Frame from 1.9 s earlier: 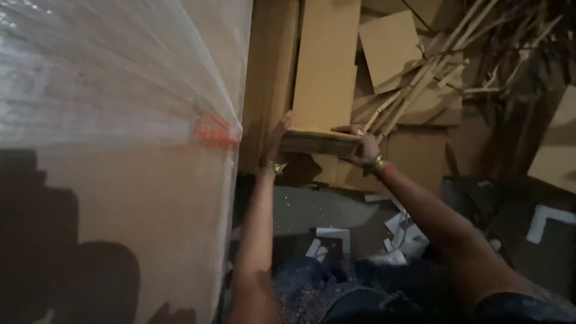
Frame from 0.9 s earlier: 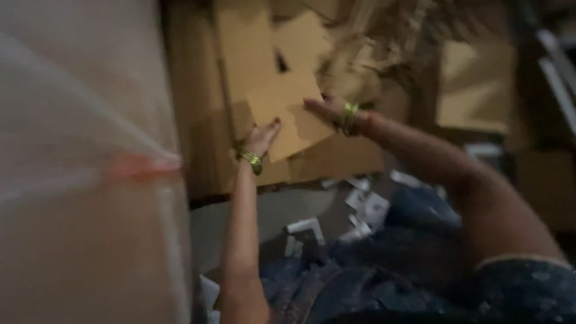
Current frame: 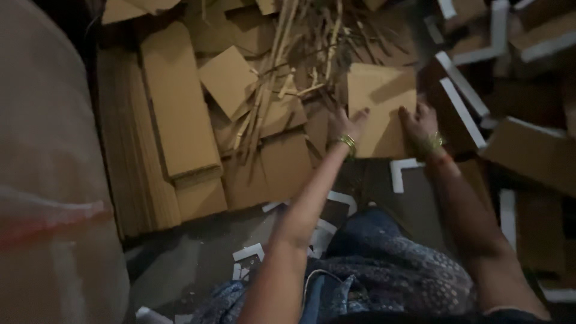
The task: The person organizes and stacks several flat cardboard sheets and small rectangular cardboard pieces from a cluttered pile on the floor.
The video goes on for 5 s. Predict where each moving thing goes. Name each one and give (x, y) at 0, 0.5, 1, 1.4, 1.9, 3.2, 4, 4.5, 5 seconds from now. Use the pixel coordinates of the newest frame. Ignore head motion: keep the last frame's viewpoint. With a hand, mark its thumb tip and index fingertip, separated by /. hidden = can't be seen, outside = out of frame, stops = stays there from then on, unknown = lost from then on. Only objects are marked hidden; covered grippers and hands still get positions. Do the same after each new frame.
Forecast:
stack of rectangular cardboard pieces: (383, 110) (407, 118) (407, 118) (407, 118) (407, 118) (407, 118) hidden hidden hidden
stack of rectangular cardboard pieces: (189, 144) (189, 144) (198, 135) (189, 140) (196, 179) (220, 119) (408, 92) (360, 126) (360, 126)
thin bunch of cardboard pieces: hidden hidden hidden hidden hidden hidden (205, 157) (205, 157) (217, 150)
left hand: (370, 108)/(345, 103) (254, 126)/(242, 122) (193, 150)/(174, 155) (184, 148)/(171, 144) (187, 173)/(181, 161) (225, 138)/(224, 135) (386, 113)/(370, 112) (333, 118)/(311, 96) (202, 169)/(172, 162)
right hand: (405, 104)/(408, 103) (336, 143)/(331, 135) (242, 155)/(222, 139) (211, 153)/(221, 157) (219, 185)/(206, 165) (257, 118)/(268, 104) (431, 114)/(429, 117) (410, 130)/(416, 111) (242, 172)/(219, 168)

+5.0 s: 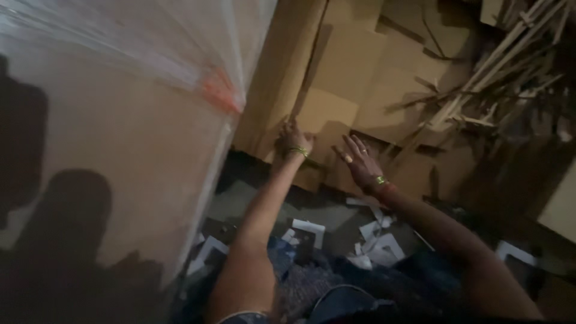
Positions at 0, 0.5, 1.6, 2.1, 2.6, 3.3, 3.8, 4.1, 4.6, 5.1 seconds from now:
thin bunch of cardboard pieces: (324, 124) (332, 127) (339, 110) (331, 114) (338, 133) (377, 139) (451, 133) (353, 158) (449, 94) (456, 93)
left hand: (311, 134)/(291, 113) (319, 137)/(299, 120) (311, 131)/(301, 124) (319, 128)/(306, 119) (317, 140)/(316, 127) (328, 120)/(340, 121) (361, 146)/(381, 126) (361, 138)/(366, 124) (349, 79)/(350, 74) (403, 95)/(400, 83)
right hand: (353, 159)/(337, 144) (346, 157)/(332, 138) (357, 121)/(366, 122) (354, 129)/(349, 116) (356, 136)/(346, 115) (406, 146)/(408, 140) (511, 129)/(525, 117) (534, 135)/(535, 129) (490, 122)/(479, 124) (453, 134)/(444, 142)

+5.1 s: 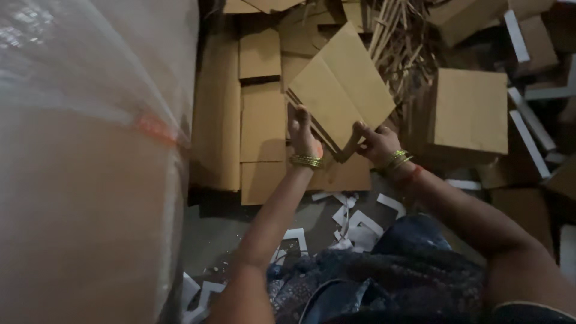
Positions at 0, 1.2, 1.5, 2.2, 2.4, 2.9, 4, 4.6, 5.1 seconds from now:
thin bunch of cardboard pieces: (342, 90) (448, 96) stops
thin bunch of cardboard sheets: (263, 137) (263, 137) (263, 137) (260, 154) (265, 160) (267, 168) (270, 164) (287, 156) (280, 147)
left hand: (303, 105)/(300, 96) (416, 128)/(402, 104) (289, 147)/(269, 130) (251, 190)/(248, 174) (246, 182)/(240, 177) (255, 193)/(239, 177) (262, 181)/(251, 165) (262, 166)/(260, 158) (242, 141)/(240, 123)
right hand: (362, 122)/(359, 130) (468, 157)/(470, 154) (493, 171)/(497, 161) (290, 177)/(294, 172) (297, 190)/(300, 183) (298, 195)/(293, 188) (292, 149)/(300, 139) (310, 148)/(309, 138) (303, 141)/(302, 132)

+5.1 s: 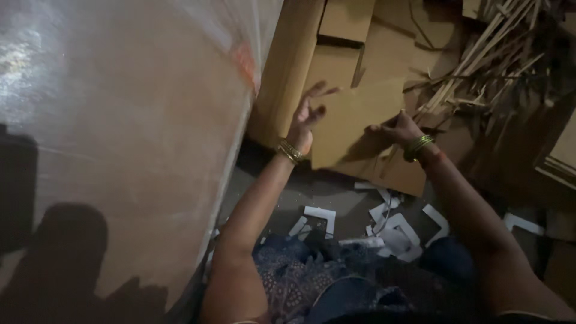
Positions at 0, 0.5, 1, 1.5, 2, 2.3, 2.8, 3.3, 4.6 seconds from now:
thin bunch of cardboard sheets: (358, 124) (388, 104) (424, 127) (409, 106) (422, 100) (430, 95) outside outside hidden
thick stack of cardboard pieces: (347, 19) (347, 19) (347, 19) (347, 19) (347, 19) (347, 19) (347, 19) (347, 19) outside
left hand: (320, 105)/(322, 83) (334, 85)/(329, 82) (378, 109)/(368, 126) (378, 88)/(368, 77) (352, 92)/(348, 90) (372, 89)/(376, 88) (524, 127)/(500, 81) (459, 103)/(456, 94) outside/(313, 25)
right hand: (375, 122)/(375, 112) (426, 127)/(431, 107) (469, 105)/(494, 82) (437, 177)/(414, 163) (459, 134)/(461, 134) (449, 119)/(481, 93) outside (497, 164)/(514, 138) (375, 102)/(384, 80)

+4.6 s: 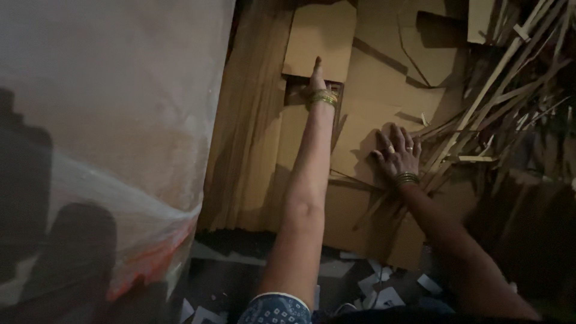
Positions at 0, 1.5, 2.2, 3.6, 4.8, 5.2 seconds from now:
thick stack of cardboard pieces: (320, 41) (318, 34) (319, 63) (338, 165) (356, 162) (338, 179)
left hand: (318, 59)/(309, 82) (321, 49)/(321, 55) (313, 92)/(311, 91) (303, 190)/(294, 184) (331, 185)/(320, 163) (323, 189)/(318, 174)
right hand: (373, 152)/(380, 131) (373, 150)/(381, 129) (375, 150)/(381, 131) (351, 207)/(341, 196) (365, 188)/(370, 197) (360, 198)/(362, 204)

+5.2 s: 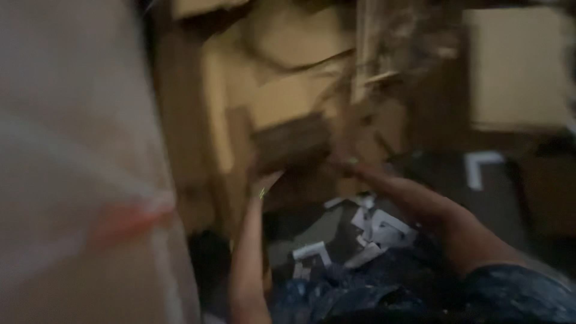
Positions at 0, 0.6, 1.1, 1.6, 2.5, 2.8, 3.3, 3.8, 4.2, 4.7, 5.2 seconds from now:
thick stack of cardboard pieces: (292, 151) (301, 195) (299, 158) (290, 157) (297, 159) (295, 159) (305, 159) (294, 159) (303, 162) (304, 162) (315, 196)
left hand: (284, 168)/(273, 157) (264, 182)/(276, 169) (310, 141)/(326, 132) (291, 169)/(303, 149) (306, 166)/(317, 149) (304, 165)/(312, 146) (310, 167)/(315, 148) (306, 165)/(313, 147) (313, 167)/(317, 149) (313, 173)/(315, 155) (305, 201)/(309, 184)
right hand: (320, 159)/(325, 162) (315, 192)/(308, 177) (326, 198)/(326, 180) (346, 194)/(344, 166) (344, 168)/(338, 146) (341, 176)/(335, 148) (339, 163)/(342, 142) (335, 152)/(333, 146) (334, 166)/(340, 144) (339, 170)/(335, 144) (360, 193)/(357, 172)

